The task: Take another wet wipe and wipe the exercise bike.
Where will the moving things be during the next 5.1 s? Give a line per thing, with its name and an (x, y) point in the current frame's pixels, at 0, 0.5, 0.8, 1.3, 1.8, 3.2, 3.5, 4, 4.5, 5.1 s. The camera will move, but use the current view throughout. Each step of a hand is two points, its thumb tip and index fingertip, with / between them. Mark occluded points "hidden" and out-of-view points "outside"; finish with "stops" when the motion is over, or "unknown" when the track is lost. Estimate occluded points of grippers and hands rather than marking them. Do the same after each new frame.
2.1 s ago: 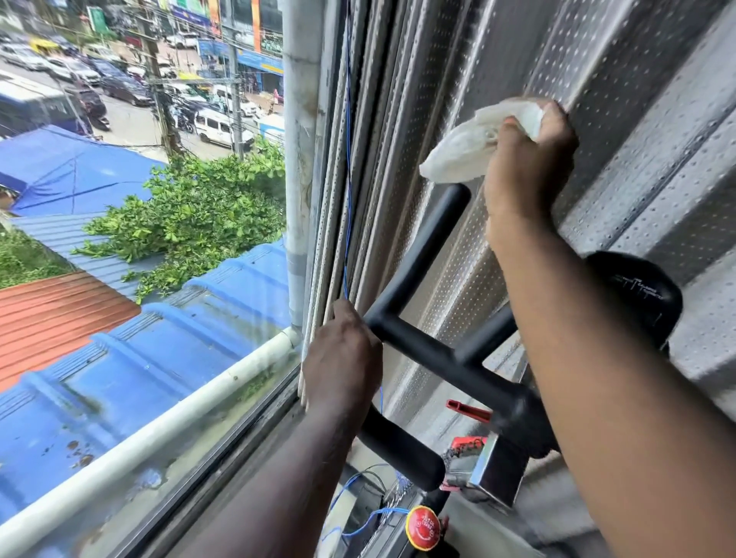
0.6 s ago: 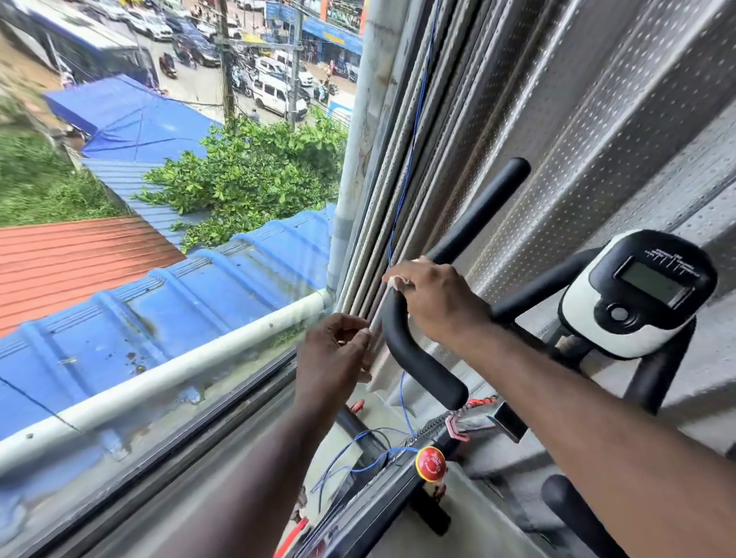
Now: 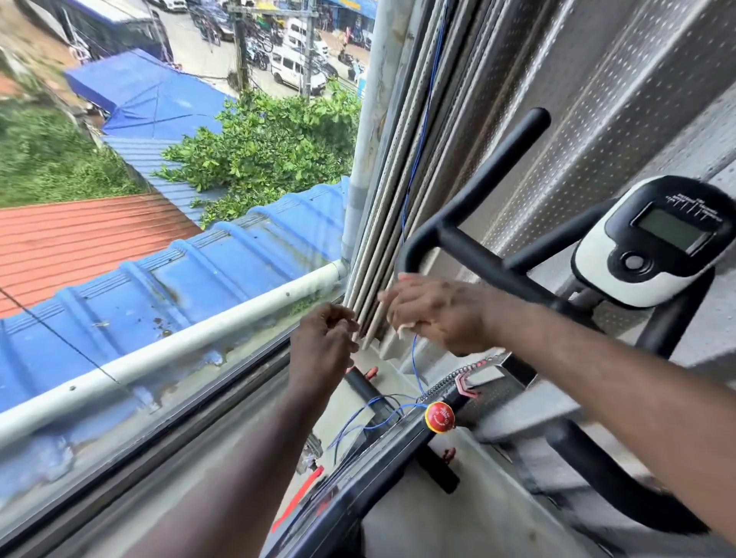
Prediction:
white wet wipe: (404, 329) (416, 265) (433, 289) (429, 274) (474, 299) (474, 204) (424, 202) (429, 208) (435, 214) (515, 262)
left hand: (341, 326)/(355, 320) (347, 319)/(363, 311) (351, 320)/(368, 312) (341, 330)/(358, 326) (371, 295)/(374, 293) (417, 220)/(417, 249) (380, 254)/(385, 280) (295, 235)/(319, 254) (368, 222)/(374, 237) (438, 214)/(417, 235)
right hand: (399, 312)/(395, 314) (420, 277)/(424, 293) (426, 292)/(401, 300) (415, 287)/(395, 291) (482, 310)/(469, 319) (495, 202)/(466, 195) (442, 198)/(439, 198) (378, 272)/(392, 275) (466, 234)/(422, 219) (533, 280)/(505, 287)

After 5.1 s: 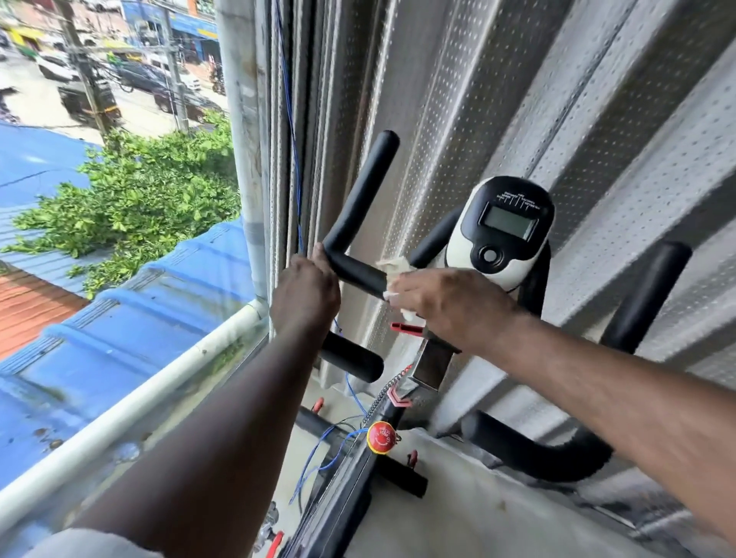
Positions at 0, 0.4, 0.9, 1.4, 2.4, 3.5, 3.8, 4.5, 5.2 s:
white wet wipe: (398, 278) (409, 267) (405, 280) (495, 187) (466, 197) (485, 277) (474, 287) (463, 228) (492, 252)
left hand: (320, 246)/(308, 270) (383, 271)/(362, 255) (377, 271)/(367, 263) (402, 282)/(373, 267) (432, 257)/(407, 266) (443, 225)/(419, 253) (443, 227)/(425, 247) stops
right hand: (415, 293)/(398, 302) (428, 255)/(421, 275) (422, 290)/(412, 291) (522, 183)/(497, 161) (498, 216)/(468, 203) (529, 281)/(500, 264) (515, 293)/(484, 281) (490, 264)/(462, 249) (518, 264)/(495, 257)

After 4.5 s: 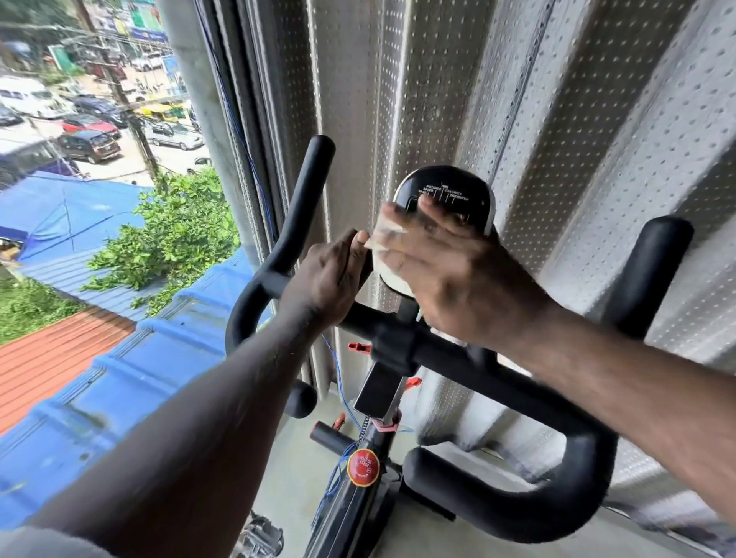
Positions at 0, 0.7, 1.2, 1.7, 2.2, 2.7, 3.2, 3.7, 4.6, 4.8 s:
white wet wipe: (384, 234) (419, 258) (419, 254) (416, 209) (413, 207) (413, 205) (395, 221) (472, 194) (459, 206) (430, 278)
right hand: (420, 272)/(390, 258) (449, 269)/(424, 263) (454, 265)/(430, 261) (435, 229)/(421, 225) (430, 219)/(424, 211) (434, 209)/(423, 210) (433, 239)/(407, 231) (495, 204)/(467, 158) (500, 242)/(468, 215) (455, 298)/(417, 285)

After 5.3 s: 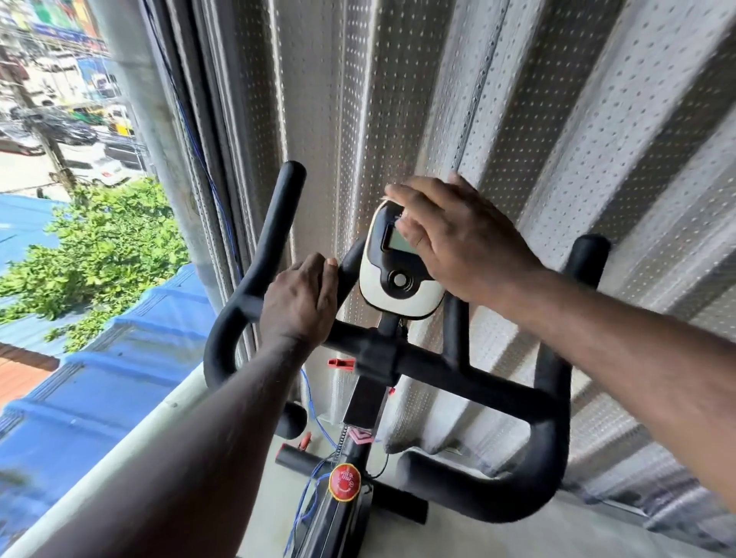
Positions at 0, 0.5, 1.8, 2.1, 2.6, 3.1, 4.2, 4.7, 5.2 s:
white wet wipe: (405, 311) (402, 328) (381, 365) (351, 406) (365, 409) (403, 403) (343, 421) (323, 537) hidden
left hand: (329, 255)/(321, 285) (351, 272)/(323, 294) (326, 334)/(308, 307) (330, 339)/(309, 303) (332, 338)/(305, 301) (330, 339)/(306, 304) (317, 335)/(301, 312) outside/(226, 550) unknown
right hand: (409, 217)/(396, 190) (435, 343)/(401, 323) (437, 369)/(384, 357) (405, 415)/(356, 423) (398, 424)/(355, 403) (404, 403)/(400, 402) (366, 425)/(344, 432) outside/(297, 533) unknown

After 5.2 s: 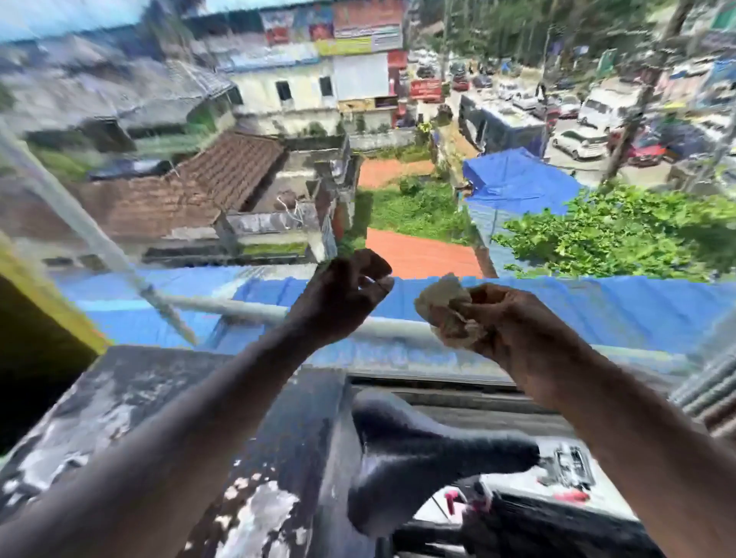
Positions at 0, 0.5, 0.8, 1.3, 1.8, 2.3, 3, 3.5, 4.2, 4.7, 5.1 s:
white wet wipe: (450, 311) (14, 468) outside outside outside hidden hidden hidden hidden hidden hidden
left hand: (391, 280)/(389, 277) outside outside unknown
right hand: (446, 311)/(443, 310) (5, 477)/outside outside outside outside unknown

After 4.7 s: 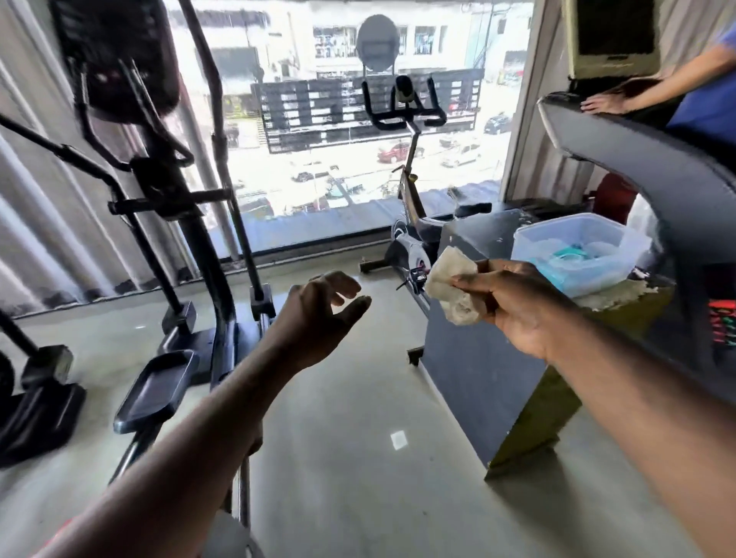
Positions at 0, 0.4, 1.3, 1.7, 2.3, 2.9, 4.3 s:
white wet wipe: (455, 285) (430, 196) (455, 187) (464, 202) (465, 198) (476, 195) (463, 195)
left hand: (366, 289)/(359, 285) (380, 192)/(377, 191) (430, 170)/(429, 171) (442, 184)/(446, 183) (454, 187)/(461, 187) (456, 188)/(460, 189) (440, 182)/(446, 178)
right hand: (450, 276)/(455, 269) (428, 186)/(430, 190) (456, 184)/(458, 186) (460, 208)/(466, 202) (455, 199)/(463, 198) (453, 196)/(477, 198) (444, 201)/(458, 196)

